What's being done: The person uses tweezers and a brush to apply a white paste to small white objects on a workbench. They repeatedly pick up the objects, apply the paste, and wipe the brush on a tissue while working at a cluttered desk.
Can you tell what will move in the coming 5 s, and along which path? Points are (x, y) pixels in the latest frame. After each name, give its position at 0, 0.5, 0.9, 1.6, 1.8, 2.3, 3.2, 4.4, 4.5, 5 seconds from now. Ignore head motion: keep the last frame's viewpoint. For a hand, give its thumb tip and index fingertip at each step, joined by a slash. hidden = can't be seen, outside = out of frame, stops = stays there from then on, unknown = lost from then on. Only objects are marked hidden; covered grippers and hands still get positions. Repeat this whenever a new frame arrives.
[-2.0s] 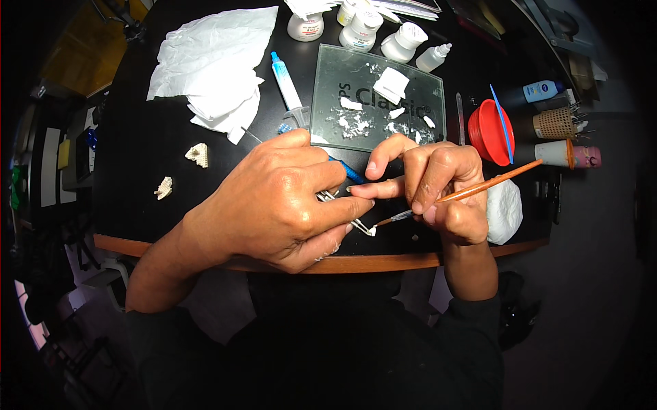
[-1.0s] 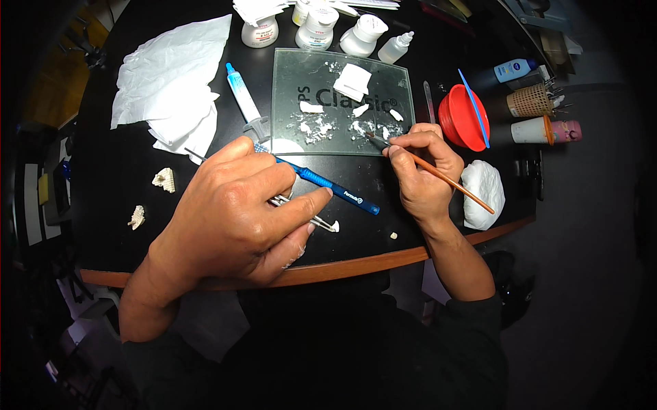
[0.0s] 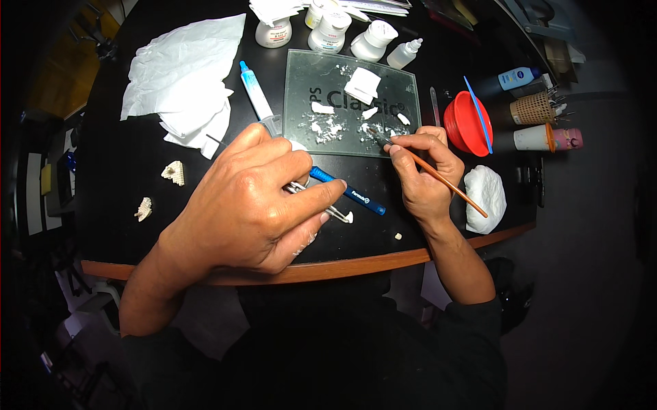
orange-handled paintbrush: (429, 169) (443, 187) (434, 197) (433, 198) (433, 198) (433, 199) (435, 201) stops
metal locking tweezers: (297, 188) (299, 174) (300, 181) (302, 184) (302, 184) (302, 185) (301, 188) stops
small white dental crown: (349, 217) (344, 212) (343, 226) (345, 229) (345, 229) (346, 230) (347, 232) stops
left hand: (309, 218)/(335, 189) (309, 211)/(338, 185) (308, 224)/(336, 201) (307, 229)/(336, 204) (307, 228)/(337, 205) (307, 231)/(338, 204) (307, 234)/(334, 209) stops
right hand: (390, 151)/(392, 144) (415, 179)/(408, 170) (398, 206)/(394, 208) (397, 209)/(394, 212) (397, 208)/(394, 214) (396, 209)/(393, 215) (396, 211)/(395, 217) (401, 215)/(397, 219) (400, 215)/(396, 219) (407, 215)/(401, 219)

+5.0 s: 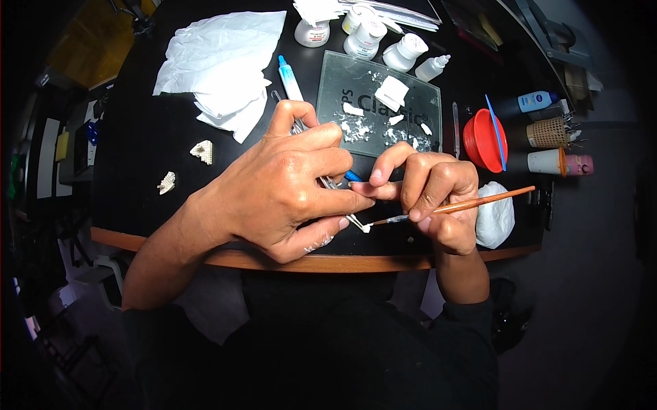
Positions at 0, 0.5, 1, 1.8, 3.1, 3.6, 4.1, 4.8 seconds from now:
right hand: (423, 215)/(418, 218) (423, 213)/(418, 216) (420, 215)/(417, 219) (418, 218)/(414, 222) (414, 219)/(410, 225) (417, 219)/(415, 224) (415, 222)/(415, 227) (414, 224)/(414, 226)

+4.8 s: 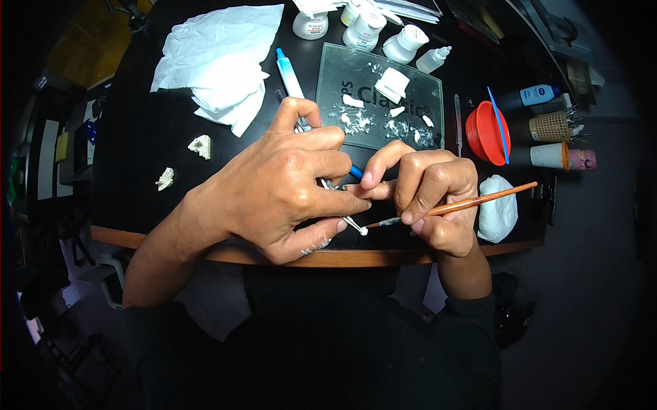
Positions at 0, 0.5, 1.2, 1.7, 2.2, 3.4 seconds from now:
orange-handled paintbrush: (453, 206) (455, 199) (478, 190) (474, 192) (461, 188) (421, 237)
metal locking tweezers: (326, 183) (329, 178) (352, 183) (352, 145) (342, 134) (314, 157)
small white dental crown: (363, 232) (367, 226) (376, 188) (360, 119) (349, 102) (370, 137)
left hand: (330, 228)/(356, 208) (329, 221)/(363, 203) (360, 197)/(394, 170) (366, 157)/(382, 150) (352, 143)/(362, 153) (348, 149)/(357, 130)
right hand: (416, 217)/(416, 220) (425, 206)/(424, 208) (453, 179)/(457, 166) (439, 168)/(448, 159) (423, 159)/(434, 155) (395, 216)/(405, 212)

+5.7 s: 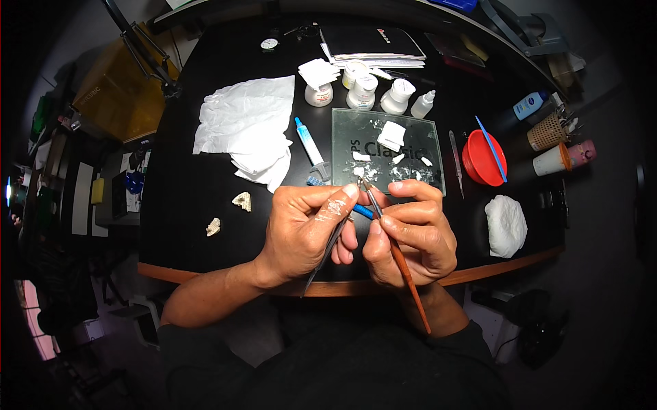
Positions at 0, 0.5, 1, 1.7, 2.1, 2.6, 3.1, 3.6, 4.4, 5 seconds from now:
orange-handled paintbrush: (397, 256) (401, 256) (512, 208) (493, 178) stops
metal locking tweezers: hidden (336, 238) (355, 181) (226, 104) (188, 182) (182, 223) (259, 228) hidden hidden (226, 225)
small white dental crown: hidden (359, 173) (362, 169) (241, 85) (201, 151) (184, 197) (281, 208) (229, 198) (177, 188) (234, 215)
syringe with blue label: (310, 148) (310, 148) (310, 148) (310, 148) (310, 148) (316, 120) (322, 275) (337, 258) (350, 249) (285, 258)
small blue syringe cap: (298, 121) (298, 121) (298, 121) (298, 121) (298, 121) (305, 108) (290, 265) (281, 252) (269, 234) (269, 234)
narrow plaster dental model: (214, 227) (214, 227) (214, 227) (214, 227) (214, 227) (214, 227) (214, 227) (214, 227) (218, 222) (258, 257)
right hand: (376, 224)/(384, 220) (375, 225)/(387, 223) (500, 179)/(506, 169) (492, 154)/(483, 144) (393, 174)/(388, 164) (320, 131)/(343, 131) (316, 278)/(321, 270) (337, 261)/(345, 251) (364, 248)/(360, 236) (306, 250)/(310, 249)

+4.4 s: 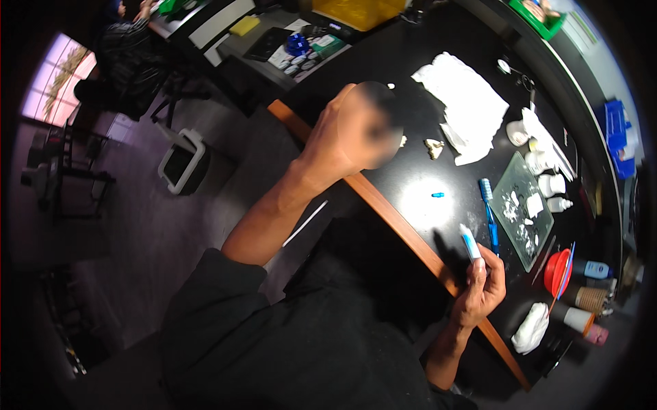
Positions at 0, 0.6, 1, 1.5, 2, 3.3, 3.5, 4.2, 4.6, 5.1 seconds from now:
metal locking tweezers: hidden (408, 150) (408, 155) (409, 155) (409, 154) (383, 159) (380, 155) (445, 257) (452, 257) (450, 262)
small white dental crown: (390, 86) (422, 151) (423, 155) (423, 155) (422, 155) (415, 148) (407, 141) (475, 230) (480, 223) (474, 235)
syringe with blue label: (473, 251) (435, 217) (434, 221) (434, 219) (435, 220) (463, 218) stops
narrow plaster dental model: (401, 141) (412, 197) (413, 198) (414, 198) (415, 198) (410, 197) (414, 198) (414, 198) (414, 198) (410, 194)
left hand: (390, 148)/(384, 123) (403, 201)/(404, 187) (404, 203)/(402, 189) (403, 203)/(402, 190) (405, 204)/(403, 191) (405, 211)/(403, 189) (392, 213)/(387, 193) (425, 316)/(465, 279) (396, 202)/(424, 174) (395, 204)/(419, 185)
right hand: (476, 259)/(479, 249) (451, 225)/(451, 227) (454, 228)/(451, 233) (454, 227)/(451, 232) (457, 228)/(452, 232) (464, 232)/(469, 226) (462, 242)/(472, 238) (425, 275)/(423, 260) (465, 261)/(442, 247) (458, 265)/(435, 261)

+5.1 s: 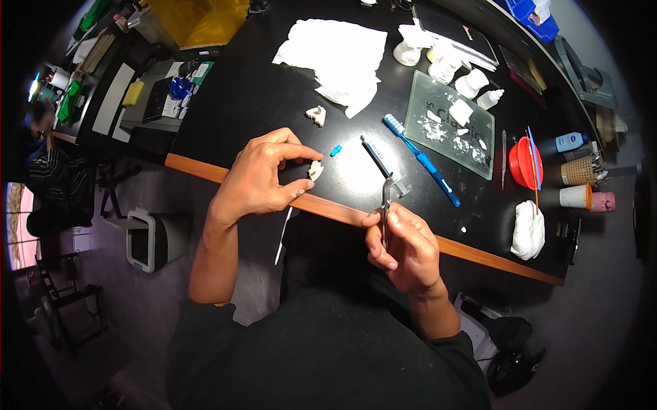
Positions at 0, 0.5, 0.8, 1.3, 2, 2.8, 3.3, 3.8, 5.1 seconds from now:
metal locking tweezers: (385, 215) (355, 200) (353, 200) (352, 201) (352, 202) (352, 199) (355, 198) (360, 200) (364, 201)
small white dental crown: (396, 175) (343, 174) (339, 174) (339, 177) (336, 180) (334, 179) (336, 181) (339, 182) (334, 175)
narrow plaster dental model: (315, 170) (330, 187) (332, 190) (333, 189) (332, 191) (333, 191) (336, 192) (340, 194) (335, 186)
left hand: (308, 187)/(320, 157) (328, 203)/(330, 173) (328, 205)/(333, 174) (325, 204)/(334, 174) (328, 206)/(334, 179) (331, 205)/(332, 173) (336, 206)/(337, 176) (339, 208)/(340, 177) (336, 200)/(337, 173)
right hand: (396, 213)/(368, 222) (356, 212)/(344, 223) (354, 212)/(342, 223) (354, 214)/(344, 224) (356, 214)/(348, 223) (358, 205)/(359, 229) (362, 204)/(368, 227) (367, 206)/(370, 231) (375, 212)/(374, 231)

